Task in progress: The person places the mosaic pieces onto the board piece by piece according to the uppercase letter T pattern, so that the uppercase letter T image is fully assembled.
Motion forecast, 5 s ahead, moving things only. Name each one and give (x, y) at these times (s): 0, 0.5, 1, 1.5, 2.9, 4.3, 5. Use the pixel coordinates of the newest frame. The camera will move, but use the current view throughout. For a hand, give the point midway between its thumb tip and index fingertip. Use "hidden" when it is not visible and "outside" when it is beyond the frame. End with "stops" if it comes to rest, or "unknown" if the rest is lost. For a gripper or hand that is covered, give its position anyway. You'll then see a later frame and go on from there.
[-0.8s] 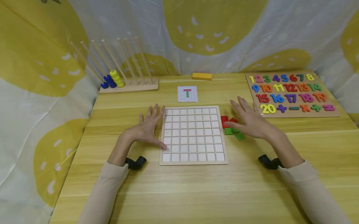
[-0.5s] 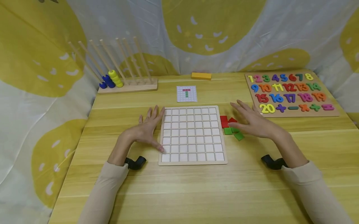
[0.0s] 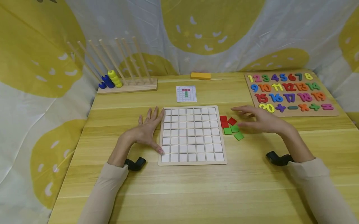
red square mosaic tile: (232, 121) (232, 121) (232, 121) (232, 121) (232, 122) (212, 111) (200, 116)
right hand: (232, 117) (232, 119) (231, 120) (231, 121) (230, 121) (211, 113) (199, 117)

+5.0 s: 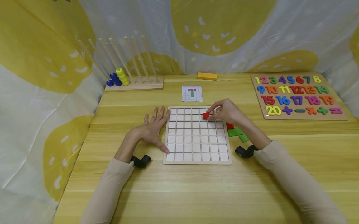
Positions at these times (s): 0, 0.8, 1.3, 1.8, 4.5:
right hand: (204, 117) (201, 119) (201, 119) (208, 116) (227, 119)

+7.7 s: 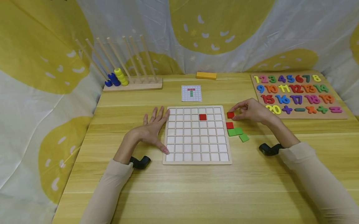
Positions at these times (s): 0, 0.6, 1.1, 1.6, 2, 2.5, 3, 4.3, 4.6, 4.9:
red square mosaic tile: (231, 115) (220, 112) (205, 115) (198, 116) (197, 117) stops
right hand: (228, 115) (217, 114) (202, 117) (195, 118) (194, 119) (193, 119) (192, 119) (218, 116) (225, 121) (226, 123)

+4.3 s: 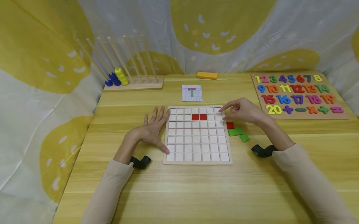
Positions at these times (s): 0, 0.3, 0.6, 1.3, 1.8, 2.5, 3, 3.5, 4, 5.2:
red square mosaic tile: (230, 125) (230, 125) (230, 125) (233, 118) (233, 118) (233, 118) (232, 119) (219, 114) (197, 117) (189, 117)
right hand: (218, 116) (225, 121) (226, 123) (232, 117) (234, 120) (231, 119) (231, 119) (217, 115) (195, 118) (186, 119)

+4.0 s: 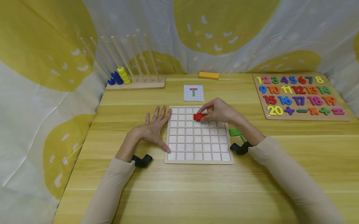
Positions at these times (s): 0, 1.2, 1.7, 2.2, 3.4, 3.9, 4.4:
red square mosaic tile: (199, 116) (190, 117) stops
right hand: (196, 118) (187, 118) (187, 118) (187, 118) (229, 120) (232, 130) (232, 133)

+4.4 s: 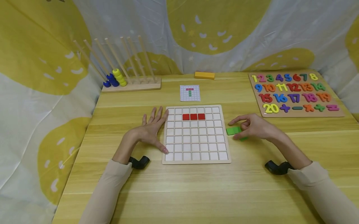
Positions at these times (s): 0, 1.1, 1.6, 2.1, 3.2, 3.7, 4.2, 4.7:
green square mosaic tile: (230, 131) (230, 131) (230, 131) (230, 131) (205, 122) (195, 123) stops
right hand: (228, 132) (228, 132) (228, 131) (228, 131) (203, 122) (194, 125) stops

